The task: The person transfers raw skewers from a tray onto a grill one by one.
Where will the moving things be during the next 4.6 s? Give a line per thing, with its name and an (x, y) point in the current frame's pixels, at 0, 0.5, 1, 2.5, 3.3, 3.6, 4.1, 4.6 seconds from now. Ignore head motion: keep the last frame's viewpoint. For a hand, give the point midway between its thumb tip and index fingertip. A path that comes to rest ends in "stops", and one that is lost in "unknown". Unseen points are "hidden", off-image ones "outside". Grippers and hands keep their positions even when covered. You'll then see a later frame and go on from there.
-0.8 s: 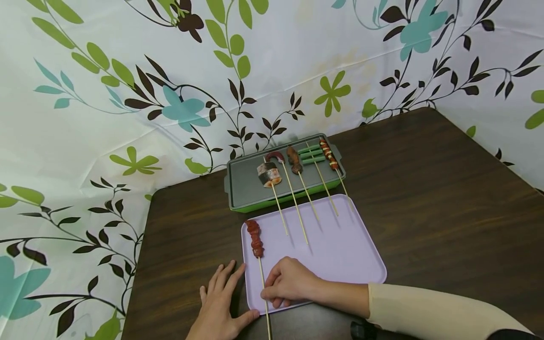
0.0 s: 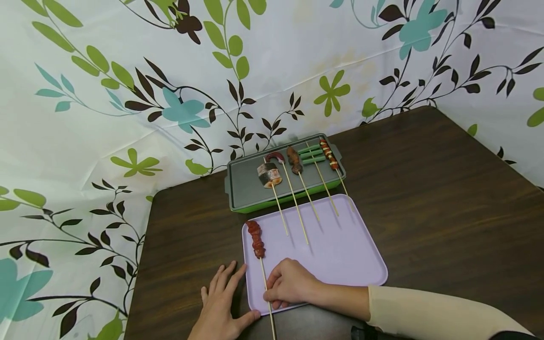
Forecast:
red meat skewer: (257, 240) (257, 240) (259, 244) (252, 188) (247, 178) stops
right hand: (263, 302) (268, 301) (274, 305) (256, 233) (250, 218) (251, 214) (252, 216) (253, 222)

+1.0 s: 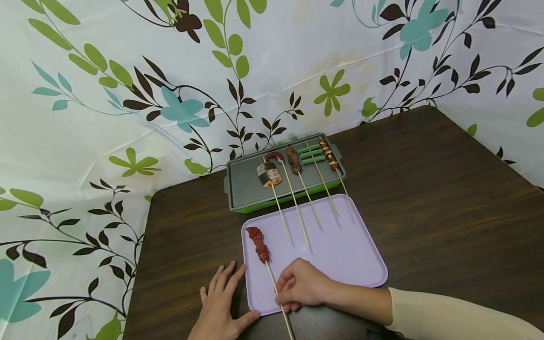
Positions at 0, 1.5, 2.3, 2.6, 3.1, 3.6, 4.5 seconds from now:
red meat skewer: (259, 245) (252, 188) (247, 178) stops
right hand: (274, 306) (256, 233) (250, 218) (251, 215) (252, 216) (252, 222) (291, 240)

